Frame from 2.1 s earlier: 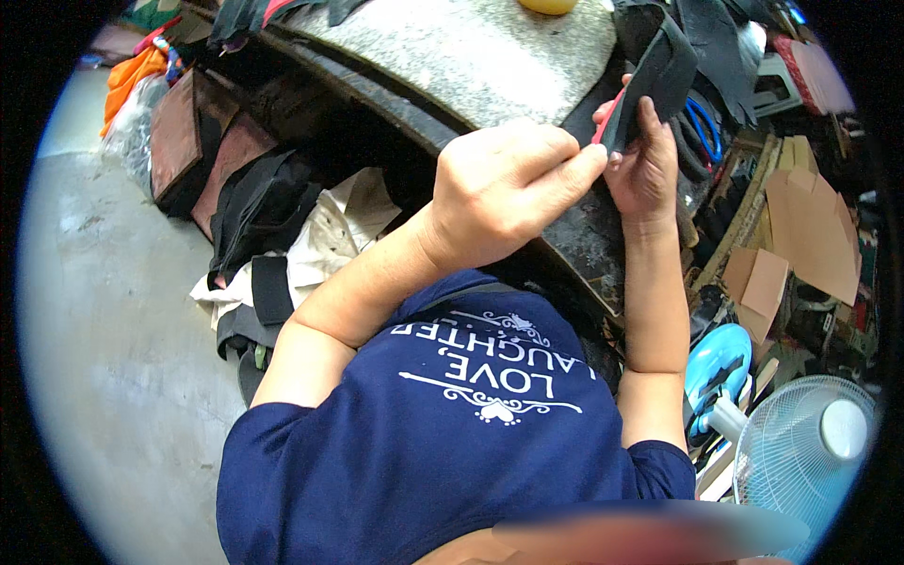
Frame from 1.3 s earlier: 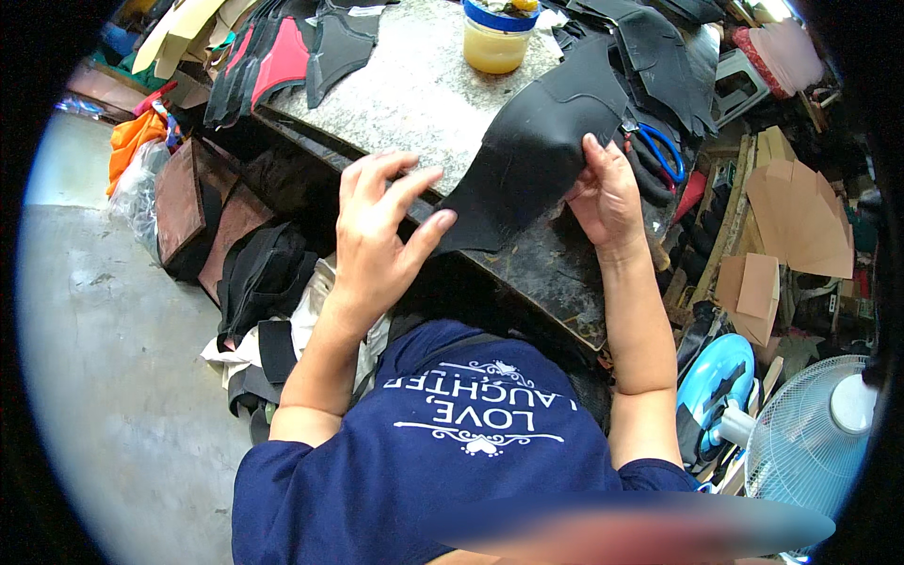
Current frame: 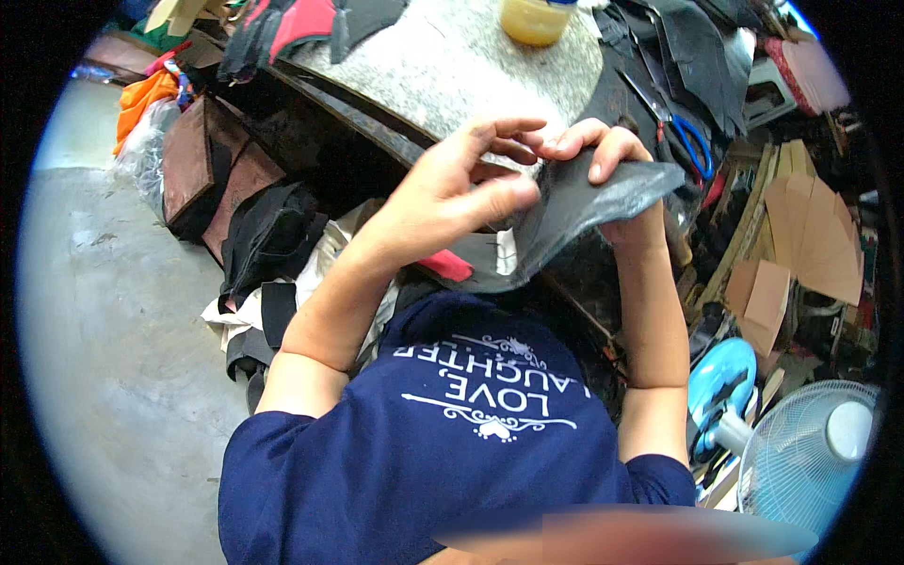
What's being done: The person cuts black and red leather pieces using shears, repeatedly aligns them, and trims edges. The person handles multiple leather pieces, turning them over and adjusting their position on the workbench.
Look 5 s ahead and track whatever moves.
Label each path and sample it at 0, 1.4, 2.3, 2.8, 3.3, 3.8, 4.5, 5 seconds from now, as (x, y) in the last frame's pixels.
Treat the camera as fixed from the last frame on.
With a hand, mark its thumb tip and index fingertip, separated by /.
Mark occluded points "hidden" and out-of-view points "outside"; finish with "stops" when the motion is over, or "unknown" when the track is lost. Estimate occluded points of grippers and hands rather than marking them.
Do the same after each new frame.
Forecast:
black and red leather shoe upper: (565, 212) (519, 222) (507, 198) (504, 193) (503, 191) (505, 194) stops
left hand: (534, 193)/(545, 132) (506, 175)/(514, 150) (497, 149)/(492, 135) (495, 146)/(495, 136) (502, 134)/(499, 121) (513, 128)/(507, 113) (530, 117)/(522, 108) (535, 107)/(533, 98)
right hand: (622, 174)/(596, 178) (551, 125)/(542, 122) (521, 165)/(511, 148) (519, 167)/(507, 150) (520, 161)/(505, 143) (516, 163)/(504, 148) (517, 159)/(505, 150) (514, 159)/(511, 161)

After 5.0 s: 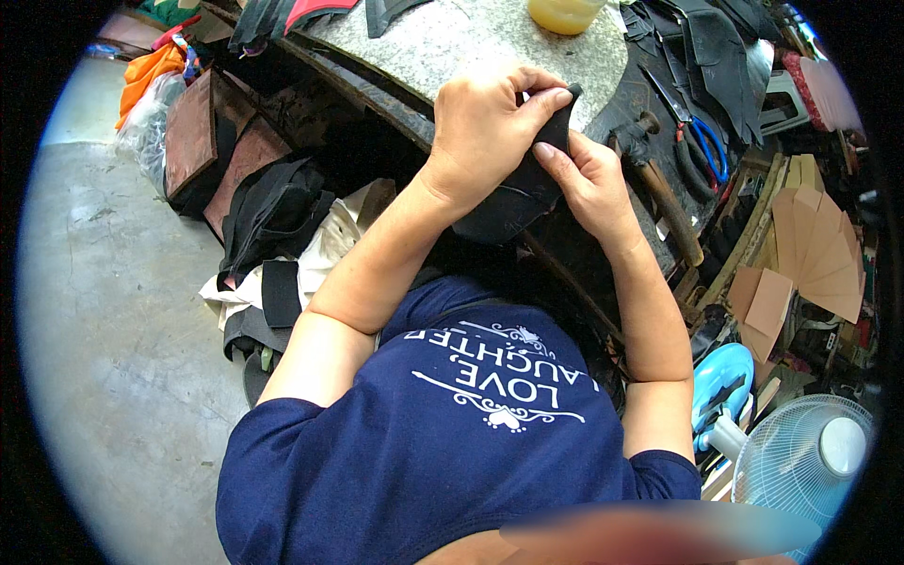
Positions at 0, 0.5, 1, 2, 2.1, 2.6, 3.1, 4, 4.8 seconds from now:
black and red leather shoe upper: (523, 186) (517, 187) (515, 177) (504, 203) (507, 204) (515, 197) (511, 192) (563, 142) (563, 142)
wooden-handled hammer: (658, 189) (658, 189) (658, 189) (653, 120) (593, 136) (601, 144) (657, 158) (663, 193) (663, 193)
glue jar with blue rim: (565, 13) (565, 13) (565, 13) (565, 13) (565, 13) (565, 13) (565, 13) outside outside
left hand: (562, 96)/(560, 86) (565, 89)/(561, 83) (515, 126)/(514, 118) (492, 152)/(488, 129) (502, 148)/(494, 126) (511, 149)/(497, 130) (491, 152)/(485, 127) outside outside
right hand: (535, 147)/(530, 148) (534, 147)/(529, 149) (563, 135)/(542, 124) (651, 125)/(657, 95) (609, 138)/(620, 106) (605, 151)/(613, 119) (655, 158)/(666, 130) (617, 22)/outside (556, 17)/outside

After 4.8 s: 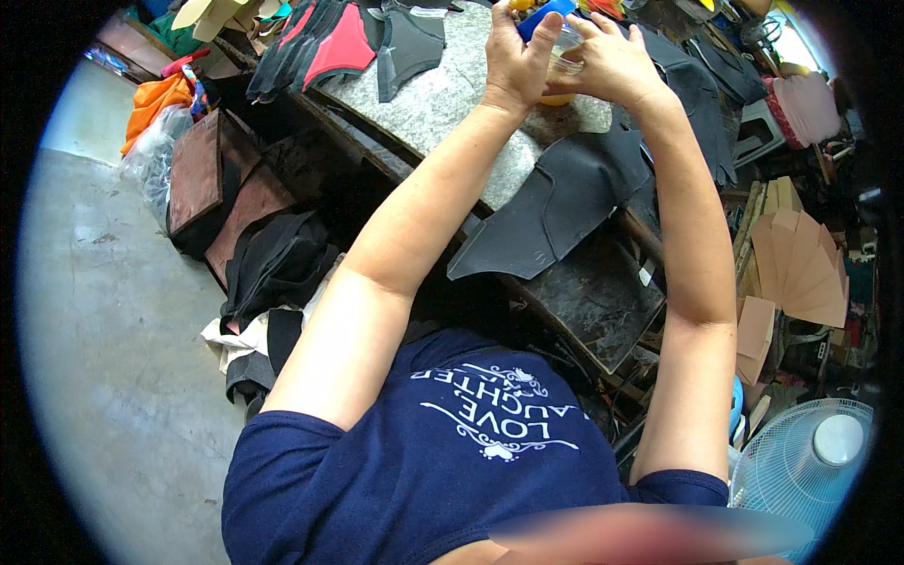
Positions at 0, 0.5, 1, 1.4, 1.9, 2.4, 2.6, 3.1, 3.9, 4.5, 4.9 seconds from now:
black and red leather shoe upper: (554, 202) (554, 202) (549, 144) (556, 185) (565, 186) (564, 189) (567, 187) (569, 172) (627, 160) (644, 94) (631, 120)
left hand: (556, 16)/outside (582, 52)/(559, 26) (521, 150)/(519, 134) (537, 193)/(544, 175) (554, 208)/(560, 196) (564, 207)/(567, 189) (559, 209)/(565, 184) (539, 210)/(547, 184) (585, 299)/(598, 266) (557, 116)/(542, 58) (577, 88)/(534, 2)
right hand: (548, 83)/(564, 43) (671, 146)/(680, 113) (651, 237)/(658, 188) (578, 245)/(588, 191) (582, 266)/(589, 214) (572, 278)/(570, 228) (548, 314)/(529, 281) (586, 255)/(588, 214) (659, 184)/(704, 148) (676, 53)/(683, 32) (562, 44)/(568, 3)

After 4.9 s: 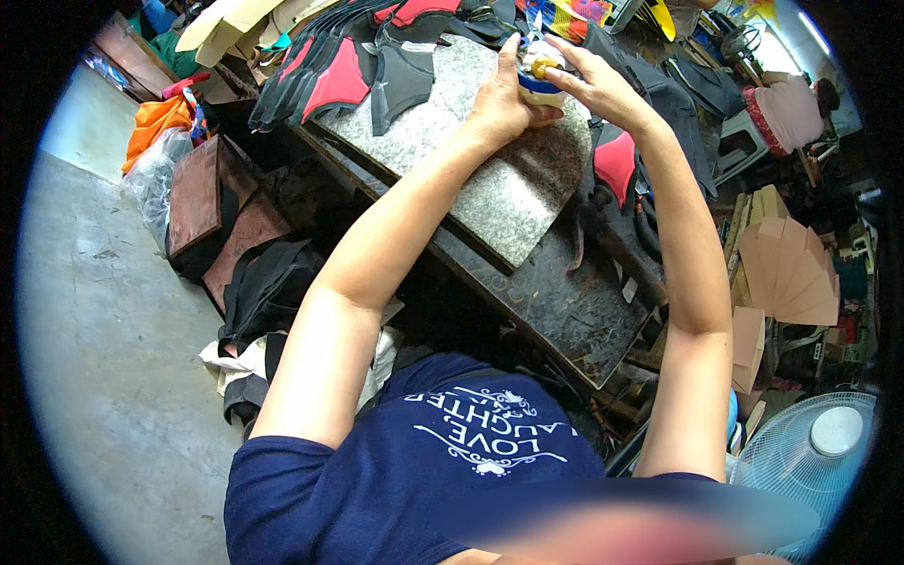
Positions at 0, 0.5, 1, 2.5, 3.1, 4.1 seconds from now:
black and red leather shoe upper: (405, 56) (405, 56) (405, 56) (489, 149) (476, 184) (567, 297)
left hand: (558, 117)/(517, 35) (562, 118)/(524, 40) (561, 119)/(510, 41) (445, 142)/(429, 98) (468, 188)/(465, 163) (503, 229)/(505, 201)
right hand: (543, 75)/(548, 34) (554, 76)/(568, 56) (542, 44)/(538, 32) (506, 307)/(482, 224) (533, 259)/(508, 231) (635, 297)/(626, 269)

